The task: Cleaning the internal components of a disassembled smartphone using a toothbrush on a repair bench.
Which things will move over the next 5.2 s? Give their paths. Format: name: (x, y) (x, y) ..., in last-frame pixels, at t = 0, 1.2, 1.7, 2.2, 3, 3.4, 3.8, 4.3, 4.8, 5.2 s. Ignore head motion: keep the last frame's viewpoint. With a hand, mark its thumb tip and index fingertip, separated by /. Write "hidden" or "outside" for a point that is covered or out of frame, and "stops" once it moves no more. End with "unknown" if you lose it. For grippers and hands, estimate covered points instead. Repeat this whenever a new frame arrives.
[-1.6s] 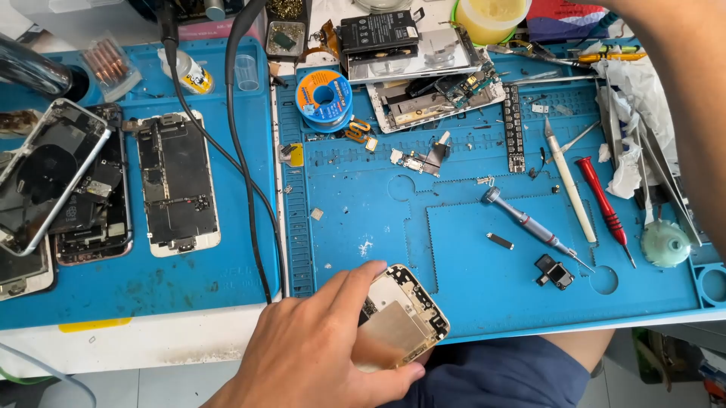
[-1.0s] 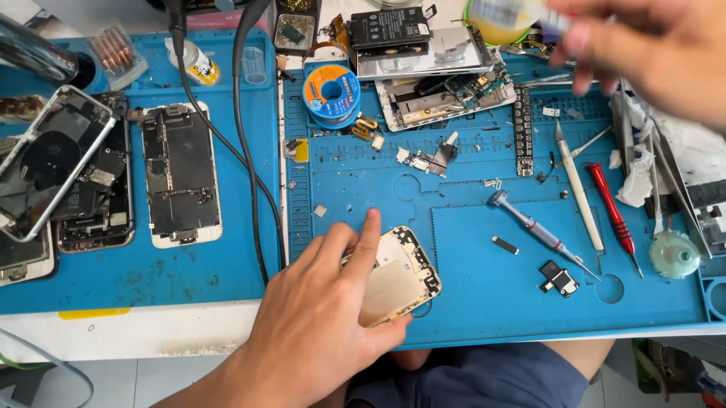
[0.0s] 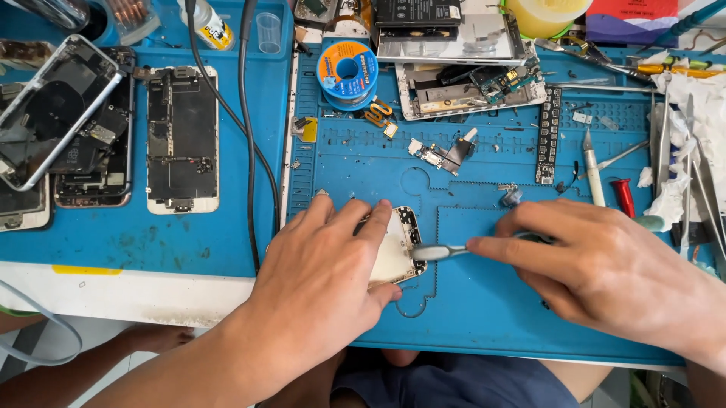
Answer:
pale green and white toothbrush: (533, 239) (528, 237) (525, 234) (518, 226) (503, 229) (494, 213) (494, 214) (488, 210) (491, 213) (503, 213)
right hand: (509, 257)/(471, 240) (514, 261)/(474, 239) (511, 258)/(471, 235) (499, 246)/(466, 222) (484, 247)/(453, 229) (473, 234)/(443, 213) (472, 232)/(444, 215) (497, 226)/(438, 217) (487, 229)/(439, 219) (511, 228)/(451, 217)

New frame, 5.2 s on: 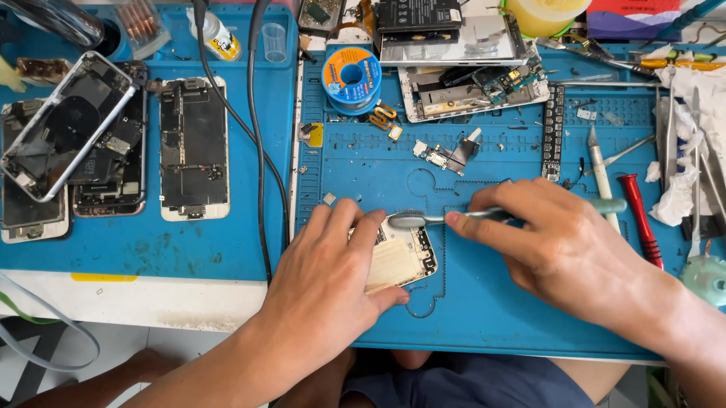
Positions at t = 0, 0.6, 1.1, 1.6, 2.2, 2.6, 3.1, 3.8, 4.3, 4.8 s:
pale green and white toothbrush: (506, 212) (523, 236) (502, 214) (503, 224) (519, 224) (522, 221) (543, 210) (509, 235) (521, 238) (534, 238)
right hand: (514, 227)/(454, 217) (511, 251)/(464, 237) (491, 222)/(449, 217) (488, 231)/(446, 225) (507, 229)/(456, 224) (506, 229)/(460, 220) (523, 224)/(480, 210) (501, 242)/(456, 235) (502, 245)/(461, 235) (504, 255)/(473, 231)

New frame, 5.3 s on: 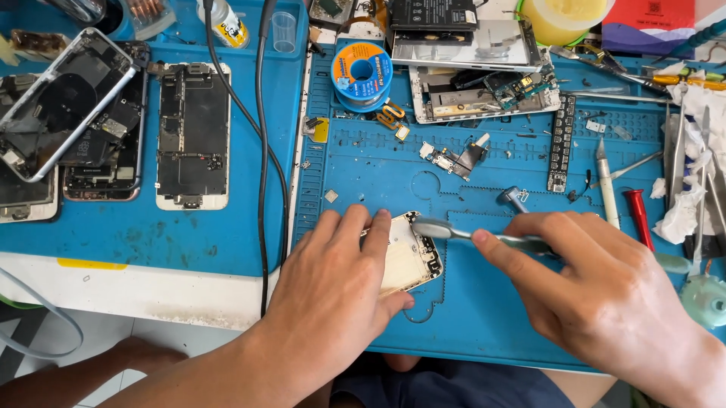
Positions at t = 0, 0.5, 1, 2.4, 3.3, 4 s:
white and gold opened smartphone housing: (375, 263) (377, 262) (377, 263) (346, 236) (344, 236) (378, 234)
pale green and white toothbrush: (547, 246) (529, 244) (540, 242) (538, 221) (541, 245) (576, 244)
left hand: (410, 307)/(384, 210) (408, 307)/(384, 211) (410, 306)/(384, 211) (373, 240)/(391, 188) (365, 238)/(389, 184) (413, 278)/(420, 189)
right hand: (521, 254)/(483, 239) (521, 247)/(469, 235) (522, 250)/(480, 231) (522, 240)/(488, 218) (513, 260)/(479, 238) (538, 257)/(506, 236)

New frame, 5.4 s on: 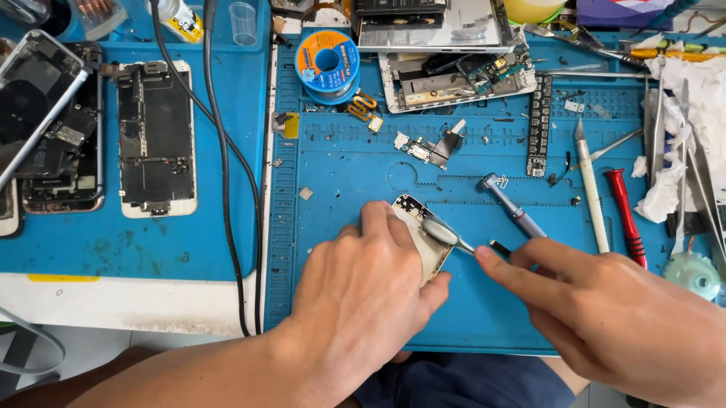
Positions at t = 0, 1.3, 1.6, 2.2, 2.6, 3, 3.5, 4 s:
pale green and white toothbrush: (528, 272) (523, 265) (503, 261) (521, 273) (514, 271) (522, 276) (512, 279) (494, 268)
left hand: (446, 279)/(385, 228) (442, 282)/(391, 229) (440, 283)/(392, 235) (437, 281)/(398, 240) (439, 281)/(398, 248) (443, 285)/(404, 250) (438, 290)/(407, 250) (443, 294)/(410, 252)
right hand: (527, 307)/(474, 253) (508, 303)/(478, 242) (489, 293)/(466, 237) (512, 306)/(483, 250) (504, 302)/(477, 246) (510, 313)/(479, 253) (497, 303)/(473, 254) (483, 289)/(460, 242)

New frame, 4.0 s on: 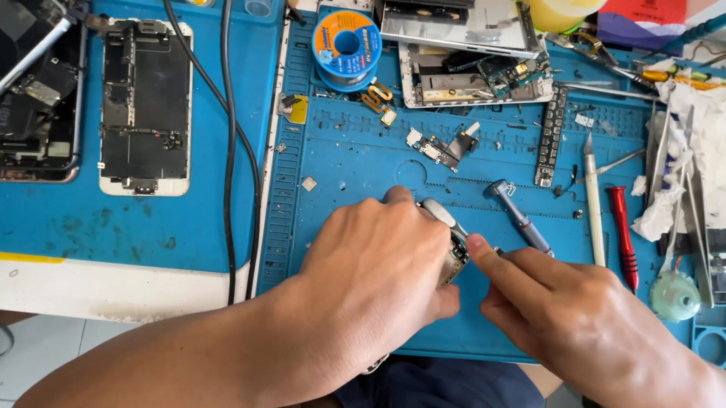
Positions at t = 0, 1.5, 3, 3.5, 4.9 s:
white and gold opened smartphone housing: (408, 270) (403, 263) (363, 247) stops
pale green and white toothbrush: (506, 274) (548, 273) (550, 226) (549, 234) (548, 241)
left hand: (452, 296)/(419, 252) (438, 287)/(410, 248) (402, 220)/(407, 185) (415, 202)/(399, 207) (392, 217)/(384, 222)
right hand: (492, 294)/(473, 245) (541, 299)/(514, 249) (561, 242)/(512, 215) (558, 238)/(515, 216) (578, 253)/(517, 219)

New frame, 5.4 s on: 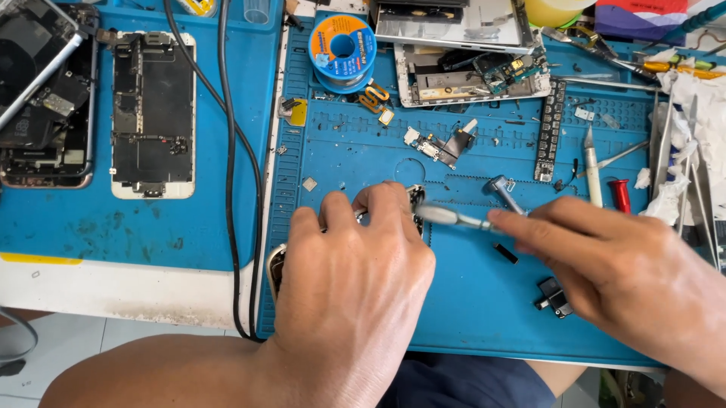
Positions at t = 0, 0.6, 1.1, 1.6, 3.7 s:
left hand: (377, 218)/(371, 222) (373, 212)/(373, 234) (364, 216)/(365, 226) (355, 217)/(361, 230) (371, 277)/(358, 176)
right hand: (565, 247)/(499, 219) (565, 252)/(492, 225) (547, 253)/(488, 222) (536, 264)/(490, 222) (716, 28)/(720, 30)

